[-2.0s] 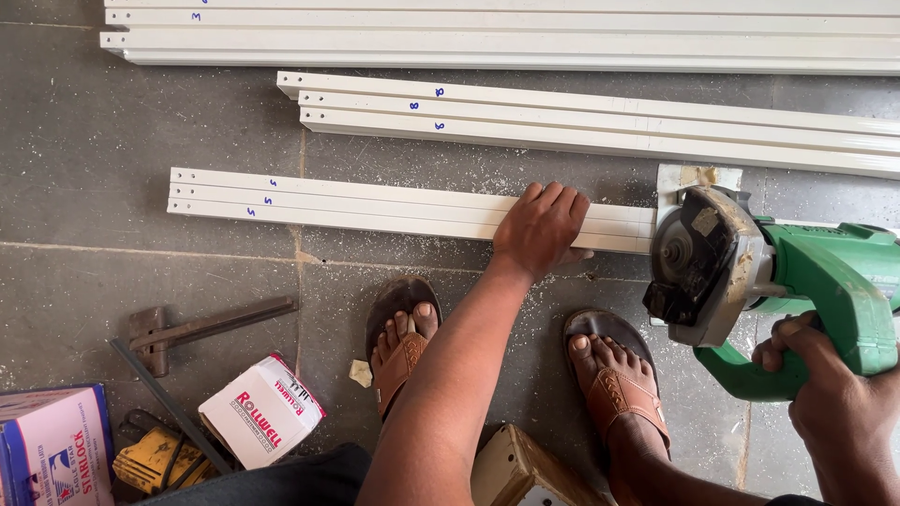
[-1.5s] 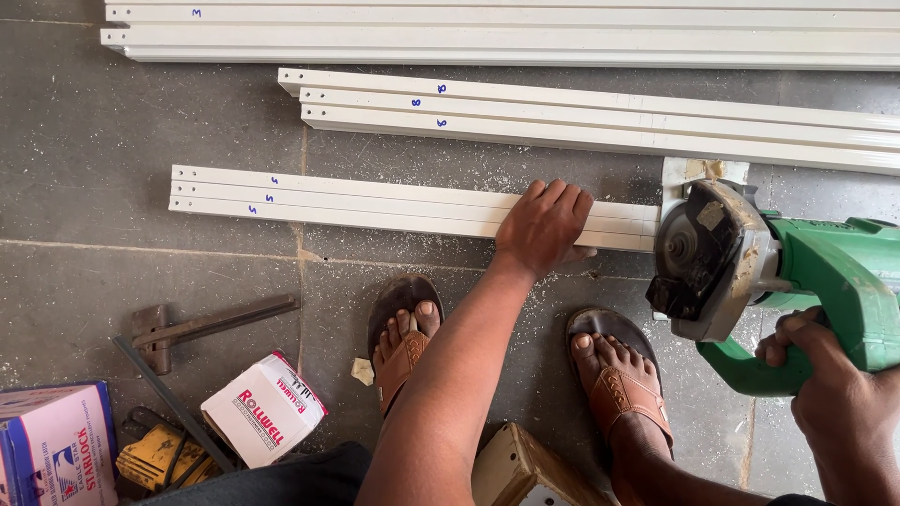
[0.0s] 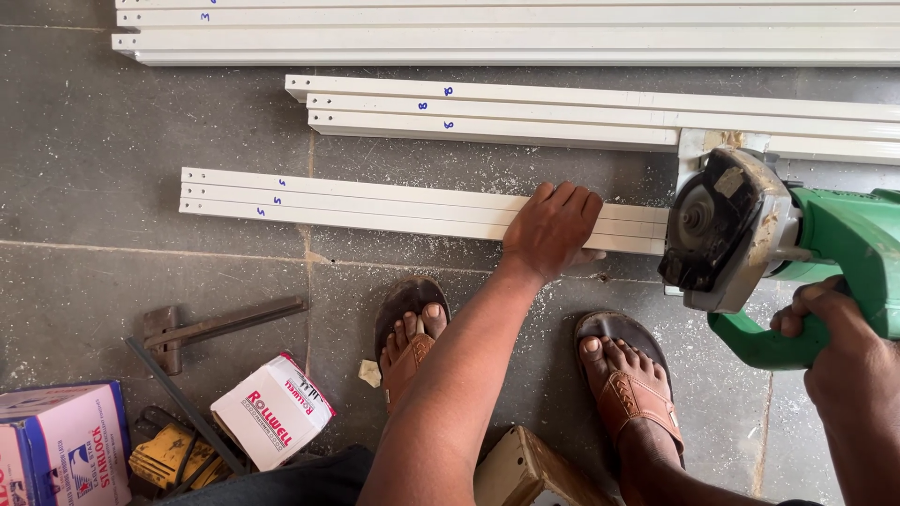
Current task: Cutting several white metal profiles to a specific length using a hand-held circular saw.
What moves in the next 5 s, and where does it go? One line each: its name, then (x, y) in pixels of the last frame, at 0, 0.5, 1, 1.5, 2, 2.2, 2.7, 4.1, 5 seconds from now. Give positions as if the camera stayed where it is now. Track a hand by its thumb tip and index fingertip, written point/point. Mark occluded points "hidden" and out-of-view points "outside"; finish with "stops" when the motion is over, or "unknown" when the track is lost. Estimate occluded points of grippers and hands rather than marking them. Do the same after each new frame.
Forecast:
green hand-held circular saw: (787, 250) (799, 273) (788, 288) (792, 286) (765, 288) (754, 285) (745, 283) (744, 272) (745, 247)
bundle of long white profiles marked 5: (630, 229) (631, 227) (629, 228) (630, 227) (619, 228) stops
right hand: (812, 293)/(806, 310) (838, 331)/(842, 337) (814, 342)/(813, 355) (814, 359)/(813, 363) (770, 371)/(761, 347) (761, 371)/(756, 345) (757, 365)/(755, 344) (766, 328)/(765, 337) (772, 301)/(766, 310)

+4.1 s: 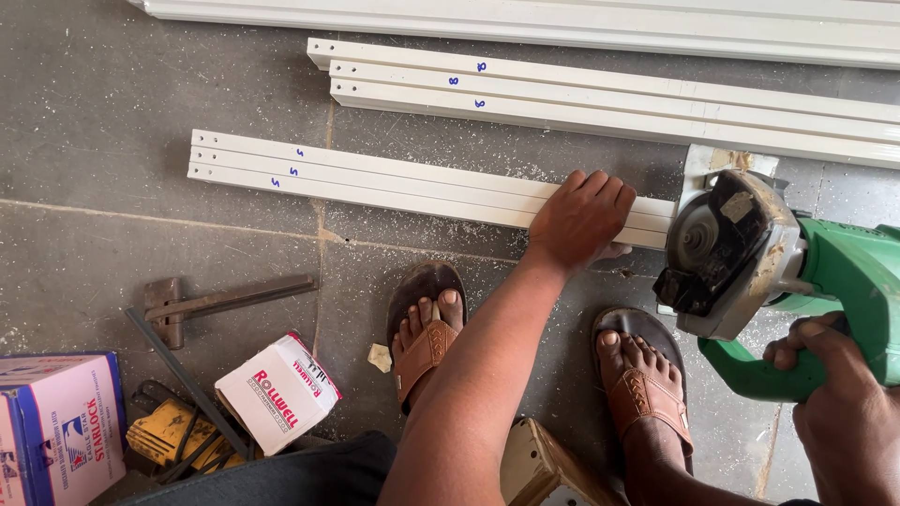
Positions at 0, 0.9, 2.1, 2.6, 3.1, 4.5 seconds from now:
green hand-held circular saw: (790, 270) (792, 244) outside outside (891, 307) (878, 310)
bundle of long white profiles marked 5: (647, 224) (648, 220) (668, 239) stops
bundle of shorter white profiles marked 8: (685, 111) (685, 111) (685, 111) (701, 70) (702, 72) (699, 78)
left hand: (621, 254)/(615, 197) (622, 253)/(615, 195) (663, 131)/(612, 90) (648, 19)/(648, 27) (650, 21)/(650, 27) (632, 96)/(634, 70)
right hand: (811, 331)/(808, 339) (817, 303)/(809, 311) (597, 326)/(604, 304) (589, 327)/(593, 309) stops

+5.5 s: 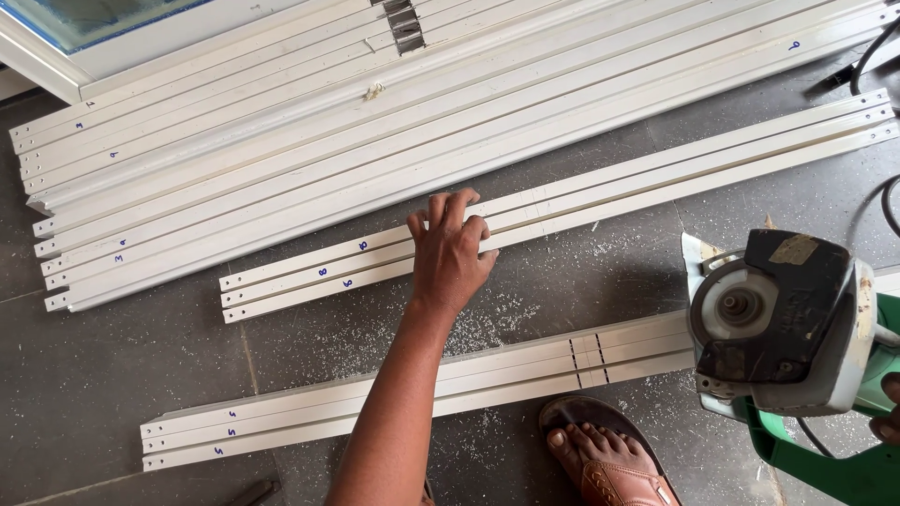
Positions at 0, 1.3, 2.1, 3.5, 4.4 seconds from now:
green hand-held circular saw: (796, 344) (810, 325) (743, 302) (734, 297) (728, 288)
bundle of shorter white profiles marked 8: (543, 209) (604, 256) (598, 270) stops
left hand: (495, 255)/(481, 243) (553, 298)/(514, 259) (557, 312)/(521, 272) stops
right hand: (557, 450)/(570, 427) (573, 467)/(584, 438) (774, 326)/(771, 328) (764, 331)/(760, 335) (762, 318)/(755, 324)

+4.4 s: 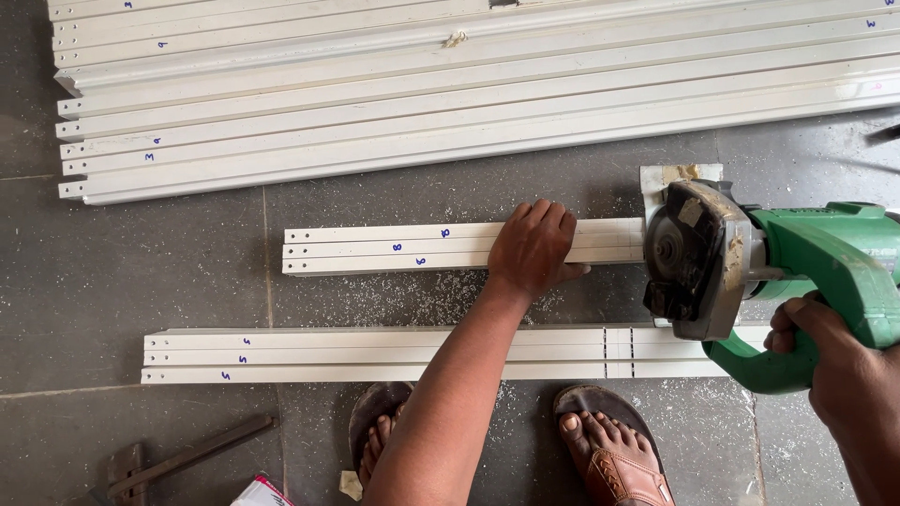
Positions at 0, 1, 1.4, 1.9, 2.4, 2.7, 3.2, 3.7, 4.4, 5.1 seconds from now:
green hand-held circular saw: (764, 273) (761, 243) (765, 258) (732, 277) (724, 268) (724, 260) (721, 242) (739, 225) (892, 345) outside
bundle of shorter white profiles marked 8: (627, 240) (628, 238) (630, 239) (608, 239) (605, 237) (606, 237) (606, 237) (619, 236) (628, 222) (608, 259)
left hand: (584, 275)/(557, 229) (587, 274)/(561, 226) (588, 275)/(562, 226) (583, 273)/(556, 231) (578, 271)/(554, 227) (579, 271)/(555, 227) (581, 272)/(556, 224) (586, 271)/(559, 221) (581, 259)/(557, 201) (577, 312)/(531, 248)
right hand: (793, 304)/(783, 309) (797, 269)/(788, 281) (822, 294)/(829, 306) (766, 311)/(762, 328) (760, 307)/(758, 323) (759, 297)/(753, 311) (759, 274)/(755, 285) (761, 296)/(759, 295) (570, 432)/(553, 399) (574, 392)/(569, 367)

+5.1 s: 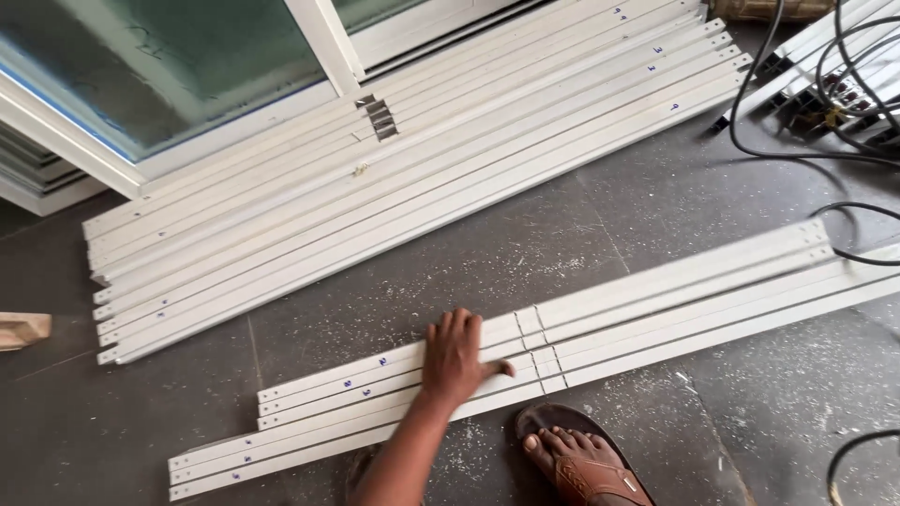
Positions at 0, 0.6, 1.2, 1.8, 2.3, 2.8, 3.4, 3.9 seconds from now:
green hand-held circular saw: (828, 359) (853, 359) (752, 281) (645, 197) (648, 186) (549, 172) (402, 308) (307, 424)
bundle of long white profiles marked 5: (539, 372) (522, 372) (350, 417) (290, 434) (295, 459) (297, 483) (321, 461) (335, 450)
bundle of shorter white profiles marked 8: (537, 325) (529, 329) (371, 367) (310, 386) (313, 408) (317, 431) (334, 415) (345, 394)
left hand: (518, 377)/(474, 327) (476, 408)/(482, 312) (307, 450)/(324, 357) (453, 437)/(433, 341) (430, 456)/(442, 385) (437, 502)/(455, 429) (495, 491)/(479, 425) outside
right hand: (539, 456)/(539, 432) (536, 473)/(526, 447) unknown

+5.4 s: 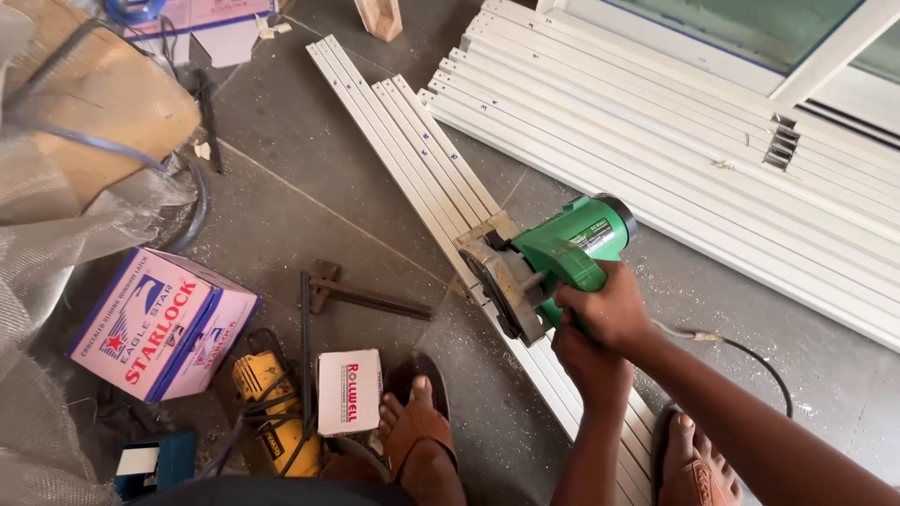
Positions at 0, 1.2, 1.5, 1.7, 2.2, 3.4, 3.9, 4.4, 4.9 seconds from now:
left hand: (620, 311)/(591, 299) (609, 298)/(590, 294) (611, 284)/(589, 277) (610, 288)/(591, 291) (611, 291)/(594, 302) (607, 298)/(588, 298) stops
right hand: (563, 295)/(563, 296) (563, 286)/(559, 285) (568, 269)/(571, 271) (563, 273)/(563, 277) (561, 277)/(562, 280) (558, 281)/(557, 289) stops

